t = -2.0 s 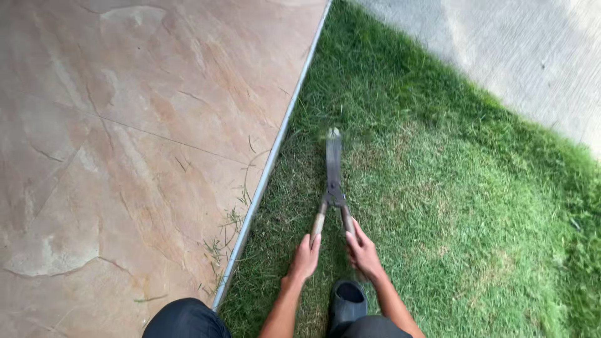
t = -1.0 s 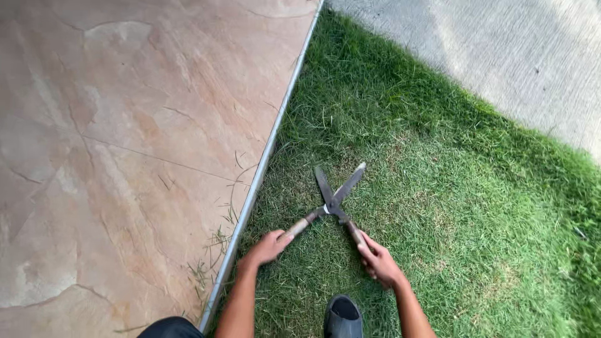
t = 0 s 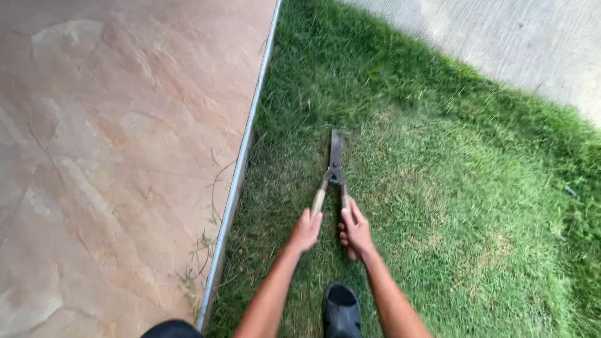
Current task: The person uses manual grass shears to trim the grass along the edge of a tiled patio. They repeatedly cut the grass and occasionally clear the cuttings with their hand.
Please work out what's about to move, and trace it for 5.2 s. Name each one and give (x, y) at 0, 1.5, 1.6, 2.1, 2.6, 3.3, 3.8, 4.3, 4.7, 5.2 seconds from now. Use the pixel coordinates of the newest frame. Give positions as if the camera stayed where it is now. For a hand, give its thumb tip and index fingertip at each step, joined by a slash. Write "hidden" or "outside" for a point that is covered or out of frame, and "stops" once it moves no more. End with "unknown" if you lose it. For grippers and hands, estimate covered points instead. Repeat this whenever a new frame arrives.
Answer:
grass shears with wooden handles: (335, 169) (345, 170) (344, 169) (336, 163) (342, 153) (337, 182) (325, 183) (327, 185) (328, 179) (334, 188)
left hand: (310, 211)/(306, 216) (305, 206)/(302, 205) (307, 205)/(301, 206) (311, 204)/(305, 206) (322, 195)/(318, 198) (295, 215)/(289, 216) (290, 224)/(281, 227) (290, 220)/(278, 224) (299, 213)/(290, 217) (304, 215)/(292, 216)
right hand: (355, 216)/(360, 202) (360, 211)/(361, 194) (360, 212)/(361, 197) (350, 201)/(357, 187) (357, 195)/(362, 180) (367, 230)/(367, 214) (352, 222)/(353, 207) (352, 223)/(355, 209) (351, 218)/(354, 205) (357, 212)/(362, 201)

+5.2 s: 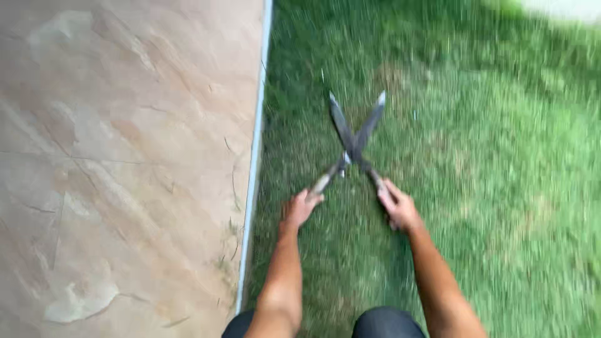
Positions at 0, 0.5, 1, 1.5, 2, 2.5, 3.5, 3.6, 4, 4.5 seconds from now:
grass shears with wooden handles: (352, 155) (359, 154) (364, 155) (373, 138) (338, 146) (300, 163) (304, 161) (307, 154) (310, 149) (294, 161)
left hand: (322, 187)/(310, 188) (329, 197)/(313, 193) (318, 199)/(311, 191) (341, 184)/(324, 175) (300, 207)/(296, 204) (275, 221)/(277, 223) (283, 209)/(286, 218) (285, 204)/(288, 215) (289, 194)/(290, 206) (269, 211)/(269, 212)
right hand: (378, 181)/(385, 167) (385, 198)/(387, 182) (393, 198)/(390, 185) (404, 185)/(396, 176) (379, 186)/(375, 166) (336, 201)/(340, 205) (327, 191)/(324, 206) (328, 188)/(323, 203) (333, 180)/(330, 195) (331, 190)/(328, 203)

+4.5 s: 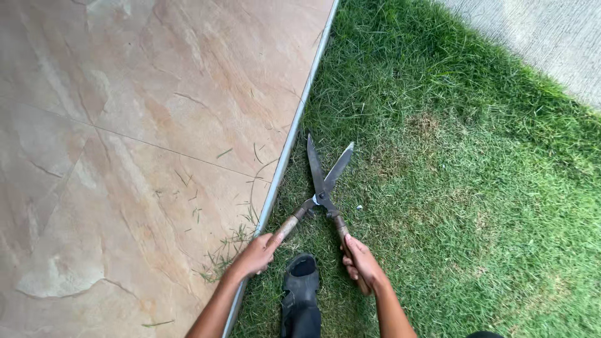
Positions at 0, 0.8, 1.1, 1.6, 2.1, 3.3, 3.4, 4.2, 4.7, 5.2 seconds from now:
grass shears with wooden handles: (321, 197) (312, 170) (313, 172) (313, 171) (316, 150) (317, 141) (316, 150) (313, 172) (309, 173) (329, 178)
left hand: (284, 242)/(283, 242) (280, 214)/(281, 223) (279, 213)/(279, 224) (278, 204)/(277, 214) (284, 189)/(283, 204) (298, 187)/(302, 197) (295, 196)/(299, 205) (279, 224)/(283, 227) (284, 224)/(284, 232) (292, 225)/(294, 229)
right hand: (352, 236)/(346, 248) (331, 211)/(324, 225) (324, 210)/(316, 222) (332, 204)/(326, 219) (336, 188)/(329, 204) (336, 185)/(331, 197) (333, 190)/(328, 203) (336, 215)/(330, 227) (329, 212)/(324, 227) (338, 223)/(330, 235)

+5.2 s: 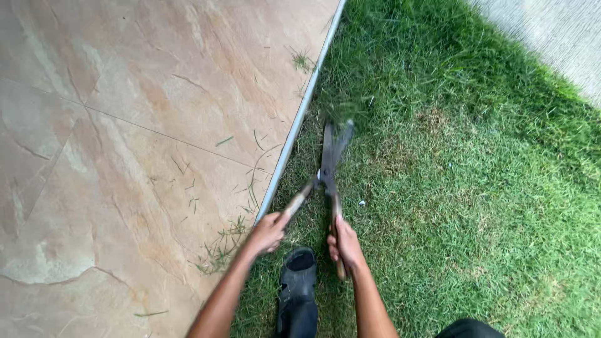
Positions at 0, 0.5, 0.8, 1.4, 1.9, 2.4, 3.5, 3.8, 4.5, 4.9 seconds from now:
grass shears with wooden handles: (327, 174) (335, 173) (333, 178) (350, 182) (353, 177) (347, 160) (355, 178) (368, 148) (370, 189) (366, 185)
left hand: (288, 220)/(289, 225) (302, 218)/(301, 224) (297, 221)/(295, 228) (308, 221)/(306, 221) (318, 221)/(316, 230) (318, 202)/(318, 214) (320, 215)/(318, 220) (335, 193)/(334, 209) (329, 226)/(327, 238) (330, 219)/(330, 226)
right hand: (335, 219)/(327, 232) (348, 213)/(342, 228) (355, 218)/(347, 229) (372, 223)/(364, 236) (370, 218)/(364, 231) (371, 197)/(364, 209) (389, 214)/(386, 226) (384, 189)/(376, 201) (395, 226)/(390, 236) (381, 222)/(375, 233)

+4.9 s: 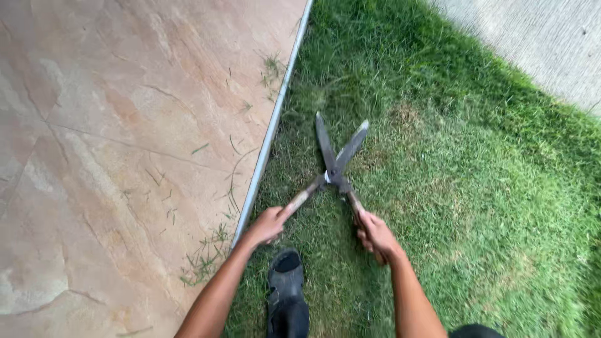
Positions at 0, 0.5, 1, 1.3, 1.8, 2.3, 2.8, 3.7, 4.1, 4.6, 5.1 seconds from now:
grass shears with wooden handles: (333, 175) (339, 147) (329, 139) (323, 163) (327, 143) (341, 196) (329, 156) (334, 153) (341, 194) (313, 173) (295, 162)
left hand: (300, 211)/(300, 218) (308, 195)/(307, 209) (305, 186)/(307, 202) (295, 201)/(296, 213) (311, 195)/(318, 205) (368, 261)/(364, 264) (363, 217)/(364, 222) (356, 217)/(352, 222) (383, 251)/(383, 258) (301, 242)/(298, 239) (279, 223)/(273, 222)
right hand: (350, 209)/(344, 221) (357, 187)/(351, 200) (352, 174)/(346, 188) (365, 192)/(364, 204) (350, 175)/(348, 185) (397, 214)/(399, 213) (362, 184)/(371, 184) (369, 186)/(372, 193) (389, 214)/(392, 220) (351, 206)/(349, 220) (315, 200)/(308, 215)

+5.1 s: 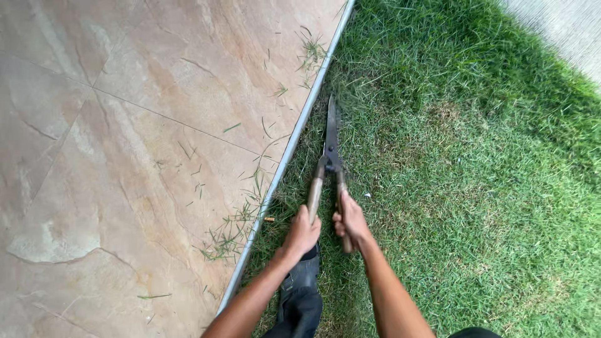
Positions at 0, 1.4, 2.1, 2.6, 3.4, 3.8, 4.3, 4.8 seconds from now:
grass shears with wooden handles: (331, 155) (334, 110) (342, 108) (353, 122) (351, 81) (347, 82) (364, 95) (348, 72)
left hand: (307, 214)/(301, 212) (305, 170)/(301, 162) (301, 156)/(298, 147) (309, 167)/(305, 162) (312, 139)/(307, 134) (323, 137)/(315, 131) (309, 142)/(307, 134) (320, 130)/(312, 123)
right hand: (347, 195)/(338, 209) (355, 144)/(348, 159) (366, 146)/(359, 162) (364, 158)/(354, 172) (368, 122)/(359, 138) (365, 117)/(356, 132) (381, 138)/(372, 150) (359, 109)/(350, 127)

